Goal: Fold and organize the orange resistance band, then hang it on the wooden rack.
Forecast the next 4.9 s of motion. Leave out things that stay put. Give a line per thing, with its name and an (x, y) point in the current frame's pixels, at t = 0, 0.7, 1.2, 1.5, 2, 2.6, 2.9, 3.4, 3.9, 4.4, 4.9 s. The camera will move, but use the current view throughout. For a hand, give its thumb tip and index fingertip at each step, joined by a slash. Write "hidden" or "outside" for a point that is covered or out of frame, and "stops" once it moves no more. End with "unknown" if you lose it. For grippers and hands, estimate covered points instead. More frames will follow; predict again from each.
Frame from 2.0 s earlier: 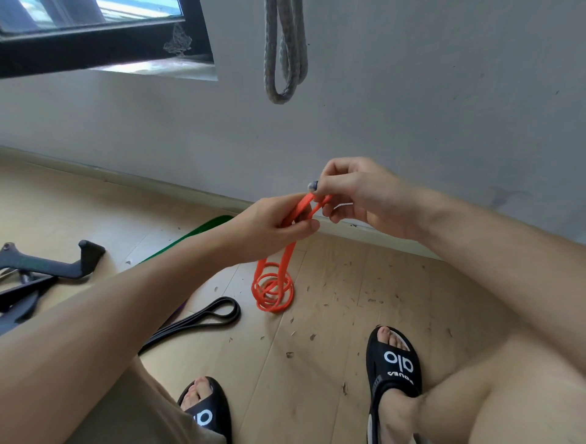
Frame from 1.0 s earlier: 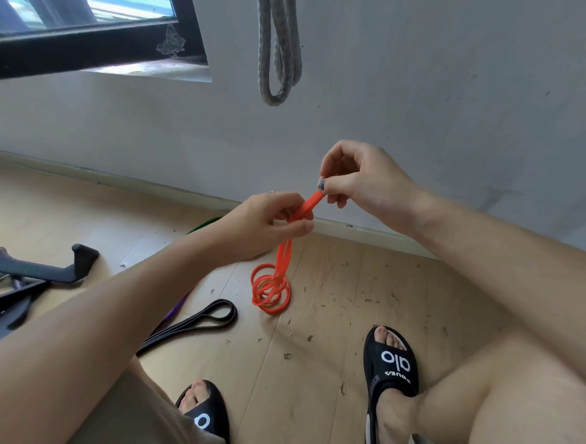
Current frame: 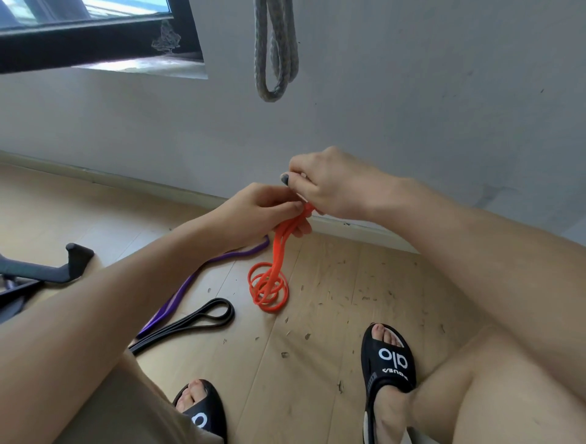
orange resistance band: (277, 261) (278, 246) (280, 259) (279, 244) (276, 239) (295, 243) (264, 233) (251, 235) (273, 242) (280, 240) (277, 231)
left hand: (298, 204)/(308, 214) (307, 218)/(300, 239) (305, 210)/(306, 217) (294, 222)/(295, 215) (293, 218)/(284, 221) (303, 211)/(307, 217) (282, 202)/(279, 210) (279, 193)/(283, 217) (291, 198)/(299, 219) (304, 204)/(310, 220) (288, 206)/(299, 226)
right hand: (285, 172)/(299, 187) (370, 127)/(374, 147) (276, 189)/(284, 204) (291, 179)/(293, 184) (325, 167)/(329, 175) (311, 179)/(307, 195) (328, 195)/(319, 211) (328, 196)/(324, 209) (301, 188)/(313, 207) (302, 182)/(317, 215) (340, 160)/(356, 187)

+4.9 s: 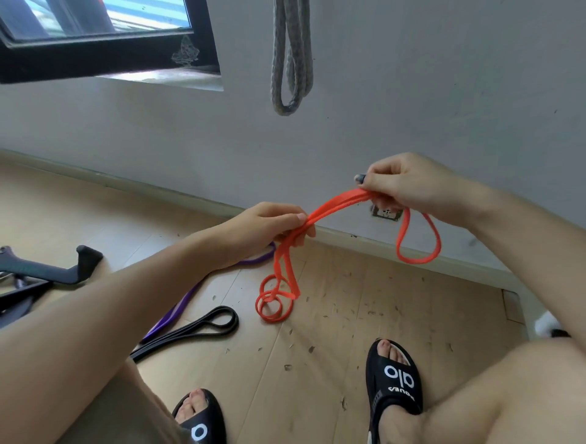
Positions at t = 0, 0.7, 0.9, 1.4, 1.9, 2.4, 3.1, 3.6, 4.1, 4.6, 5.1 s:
orange resistance band: (287, 243) (287, 239) (300, 235) (293, 236) (299, 243) (307, 239) (312, 237) (308, 235) (299, 231) (295, 235) (288, 233)
left hand: (299, 219)/(309, 239) (301, 213)/(305, 227) (298, 212)/(301, 223) (305, 218)/(303, 213) (315, 220)/(317, 226) (312, 219)/(311, 224) (302, 225)/(306, 226) (306, 220)/(316, 228) (309, 207)/(306, 198) (309, 214)/(319, 220) (304, 212)/(313, 219)
right hand: (353, 175)/(368, 202) (328, 197)/(344, 226) (328, 198)/(340, 224) (332, 198)/(342, 218) (323, 211)/(336, 234) (337, 203)/(349, 229) (339, 192)/(353, 209) (344, 183)/(356, 200) (358, 187)/(347, 209) (330, 210)/(340, 230) (323, 212)/(330, 227)

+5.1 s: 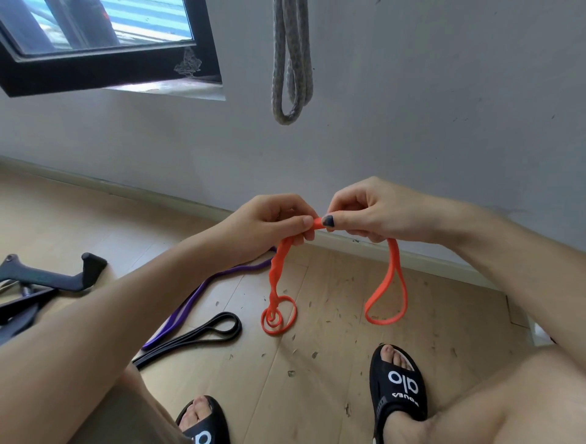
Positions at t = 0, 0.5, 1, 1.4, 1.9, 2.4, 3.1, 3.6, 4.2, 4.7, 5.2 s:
orange resistance band: (289, 241) (296, 242) (304, 234) (303, 238) (306, 238) (305, 216) (313, 219) (315, 218) (313, 223) (322, 211) (329, 215)
left hand: (305, 220)/(314, 226) (307, 229)/(316, 231) (305, 223)/(306, 235) (308, 224)/(309, 231) (308, 225)/(313, 244) (302, 207)/(305, 230) (301, 217)/(305, 220) (306, 217)/(303, 229) (304, 211)/(310, 228) (307, 215)/(312, 234) (306, 213)/(304, 216)
right hand: (324, 220)/(331, 235) (323, 222)/(336, 245) (341, 208)/(355, 229) (324, 218)/(337, 241) (328, 204)/(341, 224) (335, 189)/(348, 210) (319, 207)/(330, 240) (330, 194)/(348, 222) (315, 210)/(332, 239) (340, 190)/(353, 220) (343, 198)/(344, 227)

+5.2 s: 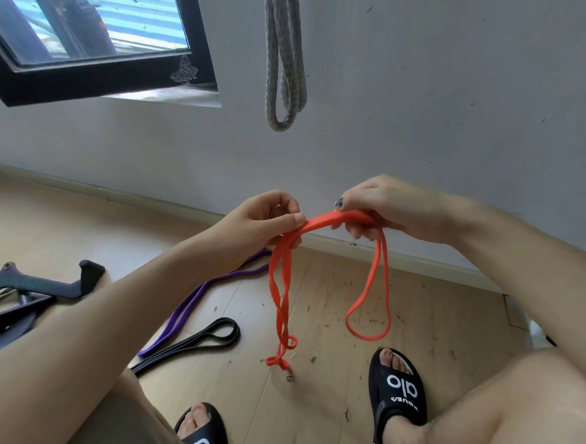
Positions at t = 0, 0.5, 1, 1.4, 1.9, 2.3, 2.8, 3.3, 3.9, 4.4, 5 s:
left hand: (300, 218)/(298, 222) (301, 239)/(307, 240) (303, 230)/(303, 237) (297, 231)/(299, 225) (306, 231)/(310, 236) (306, 221)/(304, 230) (300, 228)/(300, 233) (308, 224)/(303, 229) (305, 225)/(303, 233) (304, 222)/(302, 235) (300, 228)/(302, 235)
right hand: (336, 204)/(338, 232) (323, 202)/(340, 224) (336, 199)/(349, 223) (333, 213)/(340, 238) (315, 213)/(330, 237) (331, 211)/(341, 236) (321, 209)/(332, 229) (314, 217)/(327, 242) (312, 221)/(325, 244) (308, 216)/(321, 247) (320, 206)/(331, 229)

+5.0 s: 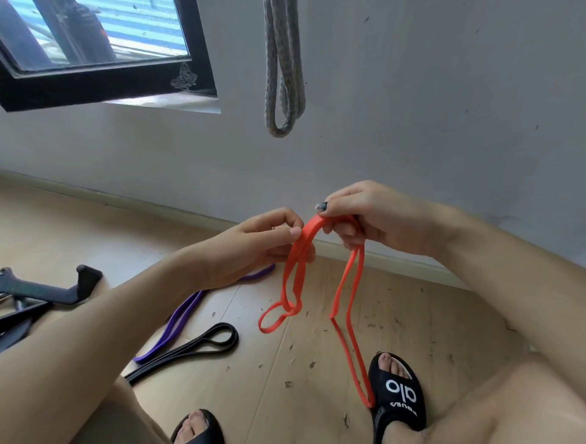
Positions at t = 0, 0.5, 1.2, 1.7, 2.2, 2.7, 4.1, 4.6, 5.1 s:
orange resistance band: (328, 221) (332, 226) (335, 233) (331, 216) (347, 261) (360, 267) (361, 264) (360, 268) (360, 280)
left hand: (299, 234)/(301, 241) (306, 232)/(306, 240) (300, 234)/(293, 219) (287, 235)/(293, 240) (289, 235)/(292, 238) (300, 243)/(296, 241) (286, 237)/(283, 233) (290, 240)/(294, 249) (293, 239)/(297, 244)
right hand: (319, 212)/(330, 235) (313, 217)/(327, 241) (311, 222)/(326, 250) (320, 207)/(342, 231) (309, 213)/(323, 237) (311, 232)/(327, 257) (319, 225)/(329, 251) (326, 225)/(334, 247) (311, 236)/(321, 255)

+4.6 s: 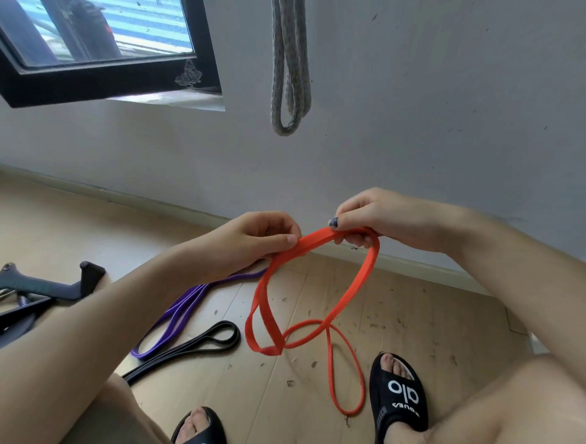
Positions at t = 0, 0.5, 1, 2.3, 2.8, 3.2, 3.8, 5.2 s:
orange resistance band: (366, 268) (366, 281) (365, 278) (372, 285) (369, 288) (382, 292) (365, 301) (328, 291)
left hand: (295, 239)/(300, 249) (298, 239)/(303, 244) (290, 238)/(291, 237) (271, 252)/(270, 251) (262, 273)/(266, 260) (251, 240)/(262, 232) (285, 271)/(287, 226) (269, 244)/(271, 242)
right hand: (332, 225)/(340, 246) (317, 235)/(327, 255) (330, 216)/(346, 239) (336, 217)/(346, 237) (352, 208)/(357, 224) (363, 207)/(366, 222) (337, 223)/(343, 241) (337, 236)/(332, 235)

